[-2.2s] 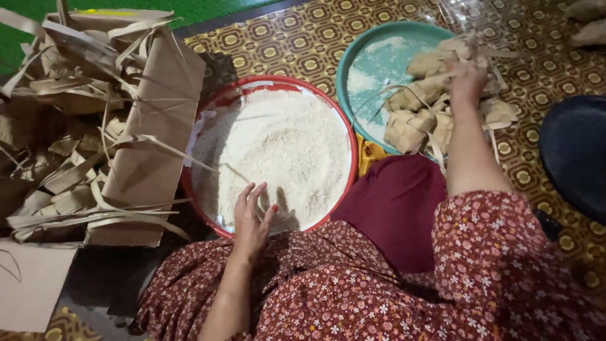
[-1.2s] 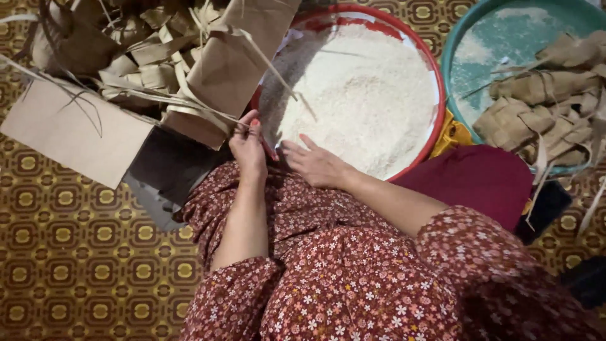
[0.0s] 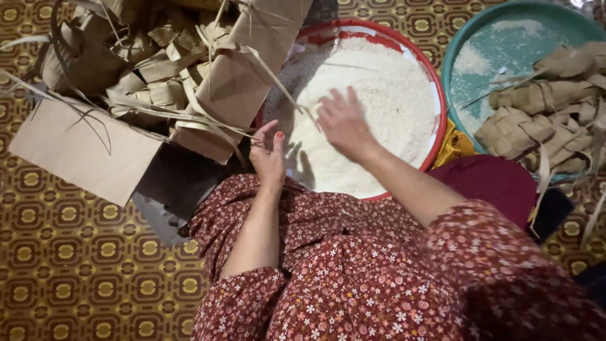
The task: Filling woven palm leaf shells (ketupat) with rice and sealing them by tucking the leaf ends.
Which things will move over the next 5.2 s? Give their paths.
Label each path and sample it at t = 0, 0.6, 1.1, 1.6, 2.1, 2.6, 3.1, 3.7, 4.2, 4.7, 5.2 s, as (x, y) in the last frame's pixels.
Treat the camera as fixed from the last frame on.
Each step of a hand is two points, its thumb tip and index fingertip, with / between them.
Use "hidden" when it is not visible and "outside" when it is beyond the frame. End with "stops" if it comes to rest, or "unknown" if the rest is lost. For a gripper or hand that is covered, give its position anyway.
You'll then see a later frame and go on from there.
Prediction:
woven palm leaf ketupat shell: (80, 64) (80, 64) (80, 64) (87, 45) (90, 40) (303, 89) (325, 142) (337, 146) (341, 151) (342, 155) (336, 151)
left hand: (279, 134)/(276, 122) (286, 136)/(282, 125) (309, 139)/(310, 129) (78, 50)/(66, 28) (83, 63)/(47, 34) (292, 89)/(281, 81) (352, 160)/(318, 115) (363, 165)/(331, 129) (363, 164)/(342, 128) (359, 172)/(340, 130) (356, 164)/(334, 130)
right hand: (321, 121)/(317, 111) (336, 170)/(327, 162) (338, 118)/(347, 88) (339, 134)/(350, 100) (339, 138)/(352, 104) (344, 135)/(352, 99) (333, 135)/(327, 118) (344, 133)/(339, 125) (342, 141)/(338, 125) (357, 131)/(351, 121) (380, 103)/(368, 100)

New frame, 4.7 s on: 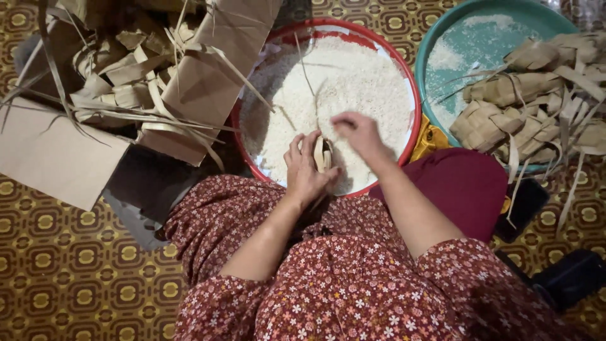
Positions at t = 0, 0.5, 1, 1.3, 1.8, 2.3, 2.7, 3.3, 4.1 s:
left hand: (342, 172)/(321, 130) (338, 164)/(315, 130) (340, 162)/(315, 127) (341, 169)/(316, 127) (342, 172)/(313, 122) (341, 158)/(320, 122) stops
right hand: (338, 131)/(331, 121) (359, 102)/(347, 100) (321, 139)/(314, 128) (324, 131)/(321, 124) (324, 136)/(318, 132) (326, 140)/(315, 134) (355, 115)/(355, 105) (347, 98)/(341, 96) (342, 97)/(337, 94)

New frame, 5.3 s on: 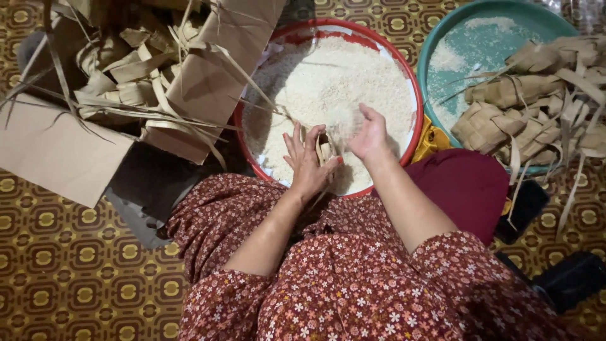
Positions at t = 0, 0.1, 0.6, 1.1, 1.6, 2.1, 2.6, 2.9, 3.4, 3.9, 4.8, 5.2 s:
right hand: (363, 107)/(352, 108) (367, 91)/(353, 99) (345, 110)/(350, 104) (366, 83)/(347, 97) (359, 114)/(354, 114) (360, 88)/(337, 102) (346, 178)/(347, 184) (353, 123)/(347, 116) (367, 102)/(353, 103) (354, 82)/(341, 90) (354, 88)/(342, 94) (358, 108)/(346, 110)

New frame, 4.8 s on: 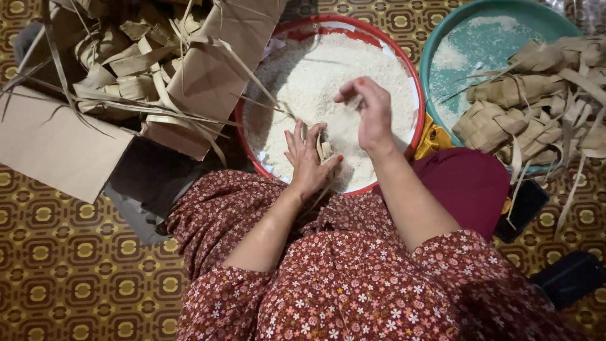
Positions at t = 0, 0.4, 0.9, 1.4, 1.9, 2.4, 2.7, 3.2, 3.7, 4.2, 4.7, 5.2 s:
right hand: (356, 84)/(344, 89) (359, 104)/(347, 106) (351, 88)/(340, 96) (365, 89)/(355, 95) (339, 106)/(340, 104) (364, 86)/(352, 90) (349, 88)/(337, 94) (355, 109)/(348, 113) (353, 84)/(337, 92) (352, 110)/(345, 116) (347, 88)/(335, 95) (348, 102)/(352, 115)

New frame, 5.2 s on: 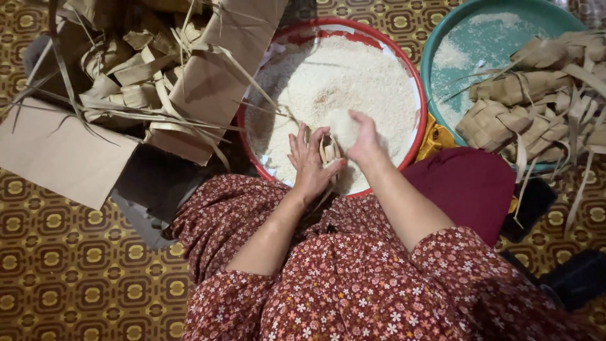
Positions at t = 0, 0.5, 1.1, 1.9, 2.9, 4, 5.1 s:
right hand: (348, 106)/(353, 118) (340, 96)/(332, 110) (365, 95)/(353, 103) (324, 145)/(325, 137) (331, 156)/(328, 154) (371, 78)/(354, 95) (365, 84)/(348, 99)

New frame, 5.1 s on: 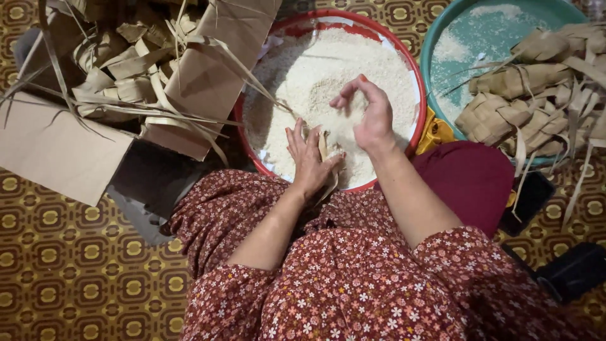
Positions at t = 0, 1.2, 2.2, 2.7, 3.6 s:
woven palm leaf ketupat shell: (328, 148) (322, 148) (326, 142) (317, 141) (318, 144)
left hand: (346, 156)/(323, 128) (344, 160)/(308, 121) (351, 167)/(314, 123) (333, 157)/(312, 129) (330, 157)/(307, 133)
right hand: (364, 76)/(347, 91) (328, 141)/(316, 129) (331, 128)/(334, 103) (315, 145)/(317, 137) (320, 158)/(315, 131)

